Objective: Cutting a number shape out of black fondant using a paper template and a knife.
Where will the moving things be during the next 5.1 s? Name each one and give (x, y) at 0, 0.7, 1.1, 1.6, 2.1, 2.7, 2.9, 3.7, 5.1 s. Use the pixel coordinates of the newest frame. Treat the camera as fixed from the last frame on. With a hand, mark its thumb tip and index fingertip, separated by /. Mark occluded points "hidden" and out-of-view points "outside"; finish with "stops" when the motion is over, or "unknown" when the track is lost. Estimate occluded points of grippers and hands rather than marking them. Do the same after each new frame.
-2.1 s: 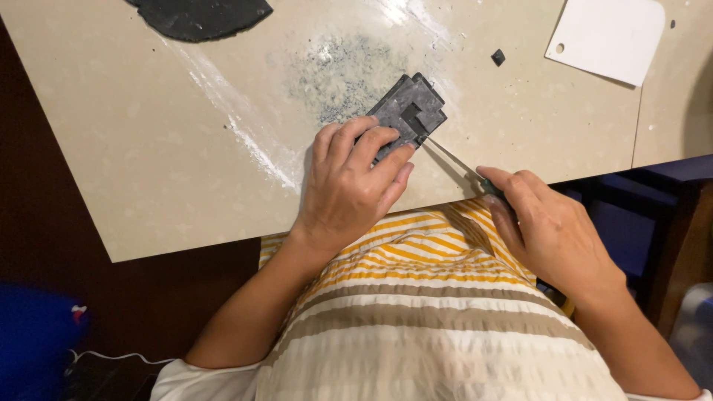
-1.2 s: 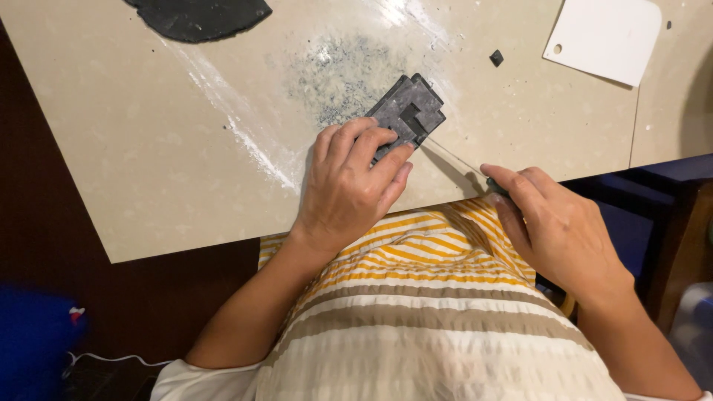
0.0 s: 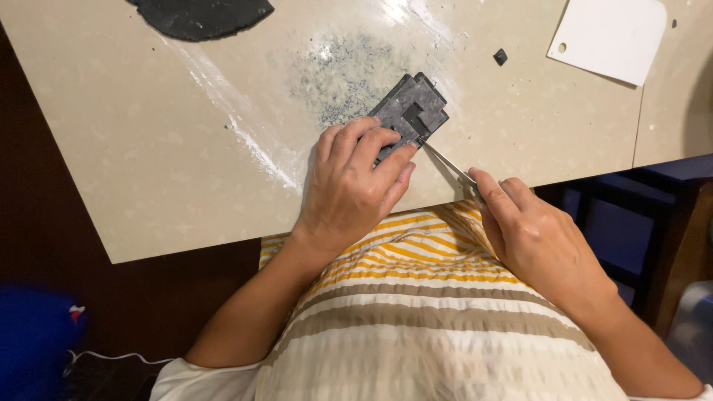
knife with green handle: (472, 185) (526, 167) (488, 102) (567, 172) (614, 127) (585, 148) (587, 156) (445, 215) (527, 168)
black fondant piece with number template: (403, 119) (400, 123) (429, 142) (460, 152) (469, 157) (466, 160) (472, 155) (418, 146) (424, 144)
left hand: (408, 171)/(409, 147) (408, 171)/(372, 94) (424, 224)/(399, 132) (440, 207)/(458, 165) (456, 162)/(473, 122) (463, 138)/(464, 132) (460, 169)/(478, 109) (404, 117)/(432, 31) (432, 180)/(413, 99)
right hand: (485, 215)/(476, 170) (527, 190)/(519, 164) (499, 123)/(489, 101) (574, 189)/(574, 158) (603, 145)/(605, 122) (599, 165)/(582, 136) (571, 177)/(576, 146) (431, 252)/(417, 203) (523, 178)/(504, 152)

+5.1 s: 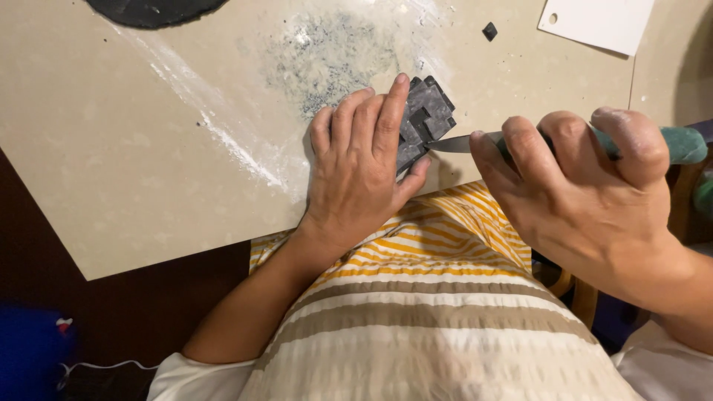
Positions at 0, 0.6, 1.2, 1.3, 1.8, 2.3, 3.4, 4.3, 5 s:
knife with green handle: (524, 144) (521, 153) (602, 114) (617, 100) (520, 184) (530, 174) (572, 78) stops
black fondant piece with number template: (414, 125) (412, 123) (441, 110) (441, 110) (441, 110) (443, 111) (422, 117) (423, 116) (449, 110)
tiny black fondant bit: hidden (429, 146) (487, 110) (510, 105) hidden hidden (499, 2) stops
left hand: (425, 163)/(399, 76) (423, 161)/(396, 76) (468, 158)/(473, 77) (509, 114)/(519, 60) (431, 96)/(444, 54) (432, 145)/(424, 55) (415, 158)/(374, 72) (412, 178)/(375, 79) (403, 147)/(442, 76)
right hand: (519, 155)/(498, 128) (495, 162)/(500, 149) (623, 136)/(591, 105) (633, 123)/(610, 95) (514, 198)/(519, 174) (521, 190)/(523, 167) (438, 135)/(447, 83) (452, 136)/(465, 69) (482, 160)/(493, 119)

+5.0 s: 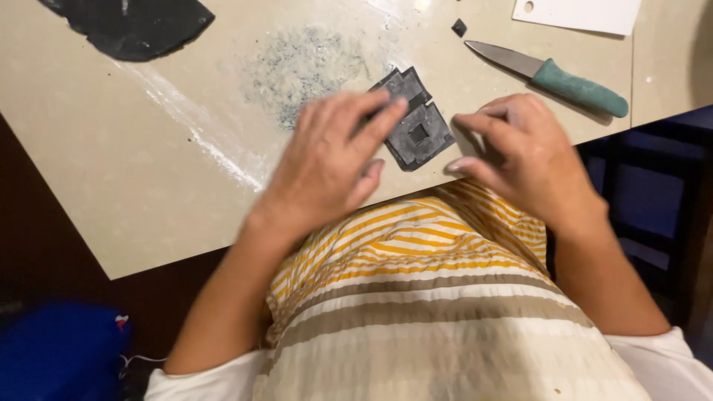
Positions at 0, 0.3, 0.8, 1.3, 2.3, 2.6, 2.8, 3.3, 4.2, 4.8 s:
knife with green handle: (541, 72) (541, 72) (540, 79) (538, 84) (472, 137) (475, 137) (468, 143) (518, 108) (469, 140) (466, 141)
black fondant piece with number template: (411, 119) (407, 122) (391, 123) (400, 129) (416, 118) (415, 118) (415, 119) (414, 127) stops
left hand: (377, 157)/(396, 88) (361, 144)/(385, 39) (364, 190)/(331, 101) (390, 180)/(367, 96) (427, 186)/(437, 133) (427, 184)/(436, 133) (426, 185)/(437, 134) (422, 175)/(426, 124) (422, 167)/(432, 128) (422, 167)/(431, 127)
right hand: (462, 164)/(465, 122) (450, 151)/(454, 111) (456, 83)/(439, 52) (539, 104)/(553, 79) (480, 160)/(481, 128) (478, 160)/(482, 125) (476, 168)/(477, 130) (526, 124)/(525, 102) (475, 166)/(479, 125) (474, 173)/(476, 127)

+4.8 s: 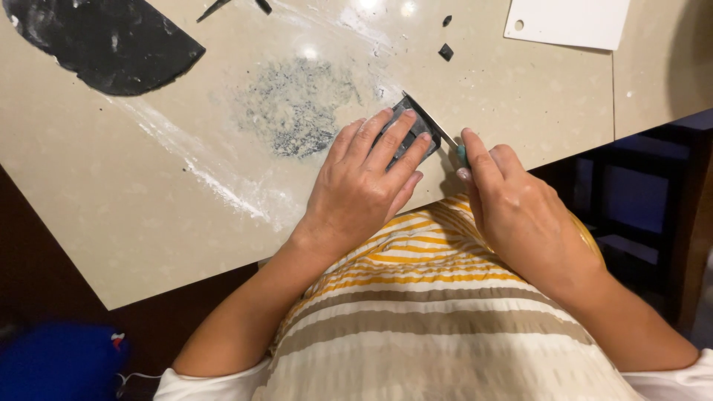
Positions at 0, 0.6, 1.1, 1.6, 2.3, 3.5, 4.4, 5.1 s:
knife with green handle: (458, 149) (459, 143) (489, 103) (482, 168) (520, 145) (445, 146) (456, 133) (511, 148)
black fondant piece with number template: (405, 135) (404, 135) (398, 157) (398, 157) (396, 141) (391, 144) stops
thin black fondant strip: hidden (418, 109) (413, 64) (406, 3) (406, 3) hidden hidden hidden
left hand: (416, 176)/(422, 137) (414, 176)/(421, 138) (450, 99)/(474, 55) (417, 120)/(423, 97) (411, 178)/(412, 127) (386, 196)/(307, 132) (386, 196)/(317, 132) (386, 193)/(314, 127)
right hand: (467, 180)/(468, 135) (472, 159)/(470, 122) (506, 132)/(499, 90) (490, 194)/(489, 154) (525, 169)/(528, 134) (428, 173)/(430, 121) (445, 163)/(448, 120) (504, 166)/(509, 134)

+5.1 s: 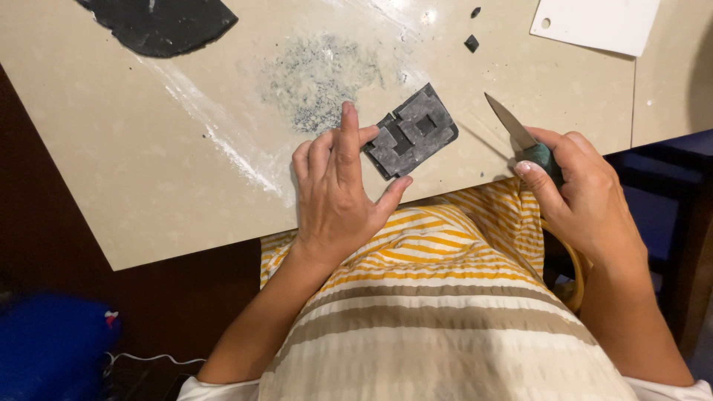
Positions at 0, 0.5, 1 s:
knife with green handle: (531, 148) (525, 169) (519, 174)
right hand: (522, 166)/(530, 134) (526, 184)/(522, 150) (519, 191)/(517, 158)

